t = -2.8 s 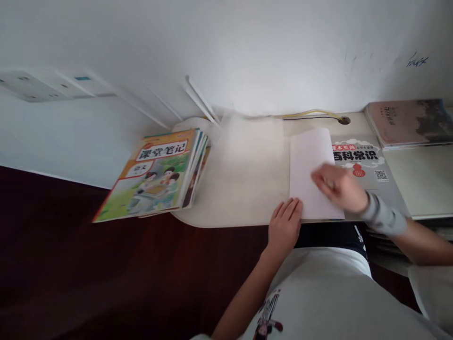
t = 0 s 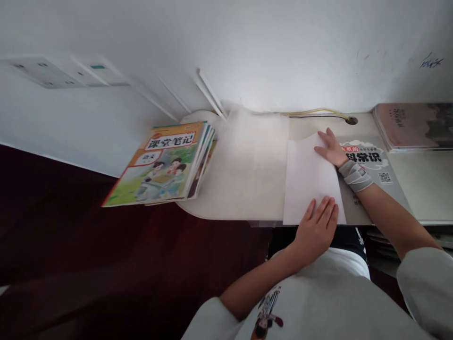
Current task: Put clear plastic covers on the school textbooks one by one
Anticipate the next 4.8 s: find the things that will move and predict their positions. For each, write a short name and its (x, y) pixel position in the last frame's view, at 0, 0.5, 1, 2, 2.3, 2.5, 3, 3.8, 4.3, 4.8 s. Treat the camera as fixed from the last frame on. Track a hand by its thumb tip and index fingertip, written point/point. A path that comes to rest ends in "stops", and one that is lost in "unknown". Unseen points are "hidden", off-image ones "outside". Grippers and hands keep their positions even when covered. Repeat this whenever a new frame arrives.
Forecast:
white illustrated encyclopedia textbook: (338, 178) (339, 180) (337, 181) (332, 181) (331, 181) (331, 181) (330, 182) (358, 178) (371, 180) (359, 181)
clear plastic book cover: (330, 179) (330, 179) (330, 179) (330, 179) (330, 179) (330, 179) (329, 184) (334, 163) (374, 175) (365, 176)
left hand: (330, 223)/(336, 208) (331, 226)/(337, 211) (330, 225)/(335, 212) (322, 225)/(330, 213) (322, 226)/(329, 214) (325, 229)/(331, 216) (316, 226)/(324, 215) (330, 207)/(332, 189) (360, 174)/(359, 153) (326, 145)/(320, 143)
right hand: (312, 148)/(317, 133) (313, 153)/(318, 137) (310, 154)/(314, 138) (307, 159)/(310, 140) (305, 159)/(310, 141) (305, 162)/(307, 143) (304, 171)/(302, 154) (338, 219)/(351, 193) (390, 215)/(392, 203) (401, 205)/(424, 190)

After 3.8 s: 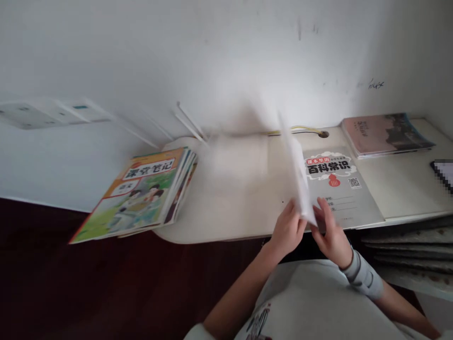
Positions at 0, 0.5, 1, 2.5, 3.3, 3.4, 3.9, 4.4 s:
white illustrated encyclopedia textbook: (327, 186) (343, 186) (334, 188) (323, 197) (324, 203) (321, 202) (319, 201) (314, 185)
clear plastic book cover: (301, 175) (343, 182) (337, 183) (321, 190) (323, 200) (320, 199) (319, 198) (315, 182)
left hand: (304, 217)/(305, 199) (334, 182)/(331, 162) (302, 159)/(297, 157) (282, 169)/(282, 176) (281, 183)/(277, 184) (285, 175)/(278, 179) (289, 160)/(289, 163) (274, 156)/(274, 153)
right hand: (315, 228)/(322, 201) (362, 218)/(364, 205) (372, 207)/(389, 190) (302, 151)/(306, 154) (372, 195)/(376, 200) (371, 188)/(373, 195) (360, 176)/(363, 181) (341, 151)/(339, 149)

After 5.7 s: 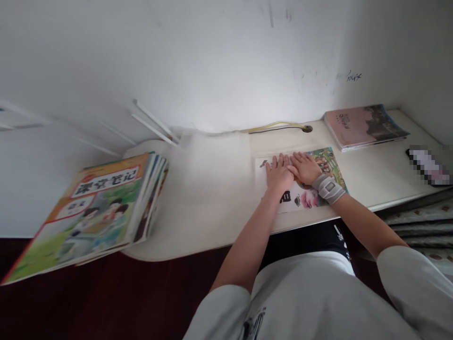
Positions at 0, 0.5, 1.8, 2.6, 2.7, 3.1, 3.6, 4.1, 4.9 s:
white illustrated encyclopedia textbook: (302, 183) (303, 183) (295, 180) (298, 174) (298, 174) (299, 176) (300, 182) (301, 183) (343, 172)
clear plastic book cover: (302, 181) (303, 182) (295, 179) (298, 174) (298, 174) (299, 176) (300, 182) (301, 183) (343, 172)
left hand: (289, 167)/(286, 157) (283, 164)/(277, 156) (263, 156)/(253, 141) (256, 153)/(254, 156) (255, 152)/(253, 155) (254, 153)/(251, 159) (260, 160)/(254, 160) (264, 166)/(271, 164) (273, 168)/(275, 164)
right hand: (288, 167)/(289, 158) (314, 158)/(320, 148) (293, 158)/(292, 149) (328, 140)/(325, 140) (331, 138)/(328, 138) (331, 136)/(330, 140) (327, 148)/(331, 155) (346, 171)/(350, 178) (395, 177)/(393, 177)

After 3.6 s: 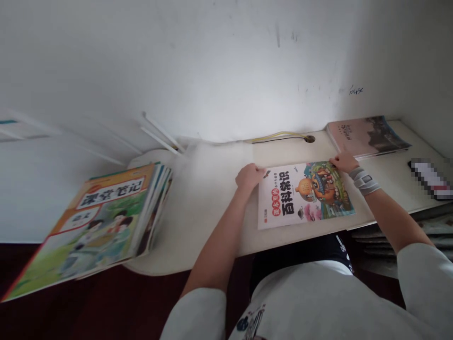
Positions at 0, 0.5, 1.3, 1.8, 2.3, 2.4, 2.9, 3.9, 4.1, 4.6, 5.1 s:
white illustrated encyclopedia textbook: (305, 195) (306, 195) (348, 183) (369, 133) (363, 137) (368, 136) stops
clear plastic book cover: (305, 195) (306, 195) (348, 183) (369, 133) (363, 137) (368, 136) stops
clear plastic book cover: hidden hidden hidden hidden hidden hidden (214, 180) (288, 171) (264, 165) (283, 185) (274, 189)
left hand: (264, 170)/(259, 170) (268, 175)/(275, 173) (278, 178)/(279, 174) (280, 178)/(282, 176) (283, 180)/(285, 177) (283, 180)/(286, 177) (243, 183)/(242, 182) (290, 178)/(297, 174) (233, 199)/(221, 180) (231, 204)/(233, 192) (208, 203)/(203, 191)
right hand: (330, 158)/(335, 165) (351, 182)/(354, 189) (400, 190)/(398, 190) (406, 129)/(404, 128) (373, 138)/(376, 132) (340, 153)/(340, 143) (332, 154)/(335, 143) (298, 206)/(313, 178) (336, 193)/(347, 181) (324, 206)/(323, 194) (319, 207)/(317, 194)

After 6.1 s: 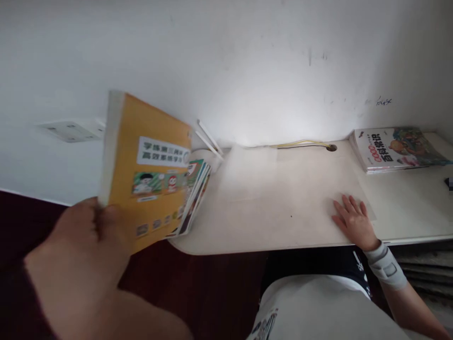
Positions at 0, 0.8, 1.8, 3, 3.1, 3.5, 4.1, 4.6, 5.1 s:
orange Chinese class notes textbook: hidden (279, 195) (280, 193) (281, 192) (279, 193) (277, 194) (278, 193) (284, 188) (292, 191)
right hand: (336, 216)/(335, 203) (336, 216)/(335, 203) (336, 216)/(335, 203) (301, 211)/(298, 218) (298, 212)/(294, 218) (293, 214)/(289, 217) (290, 212)/(294, 222) (307, 210)/(309, 219) (352, 200)/(353, 191)

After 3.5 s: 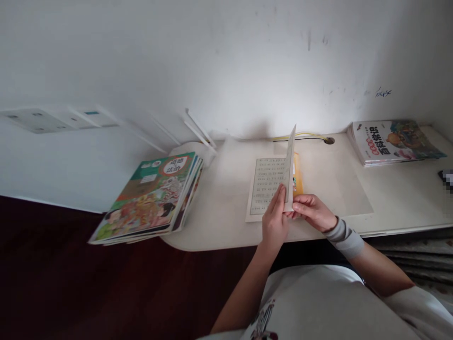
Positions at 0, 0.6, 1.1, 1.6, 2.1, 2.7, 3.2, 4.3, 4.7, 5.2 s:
orange Chinese class notes textbook: (275, 187) (276, 186) (282, 181) (289, 185) (295, 185) (298, 188) (300, 188) (305, 188) stops
left hand: (285, 206)/(283, 188) (285, 209)/(279, 195) (287, 213)/(267, 192) (322, 200)/(330, 192) (341, 201)/(345, 192) (342, 209)/(341, 199) (345, 210)/(347, 201) (338, 211)/(337, 192) (255, 191)/(251, 197) (255, 192)/(256, 199)
right hand: (292, 207)/(287, 211) (289, 206)/(293, 216) (306, 203)/(307, 213) (350, 193)/(350, 184) (354, 195)/(354, 186) (349, 197)/(353, 187) (351, 196)/(353, 187) (352, 198)/(354, 188) (314, 213)/(310, 201) (309, 216)/(308, 202)

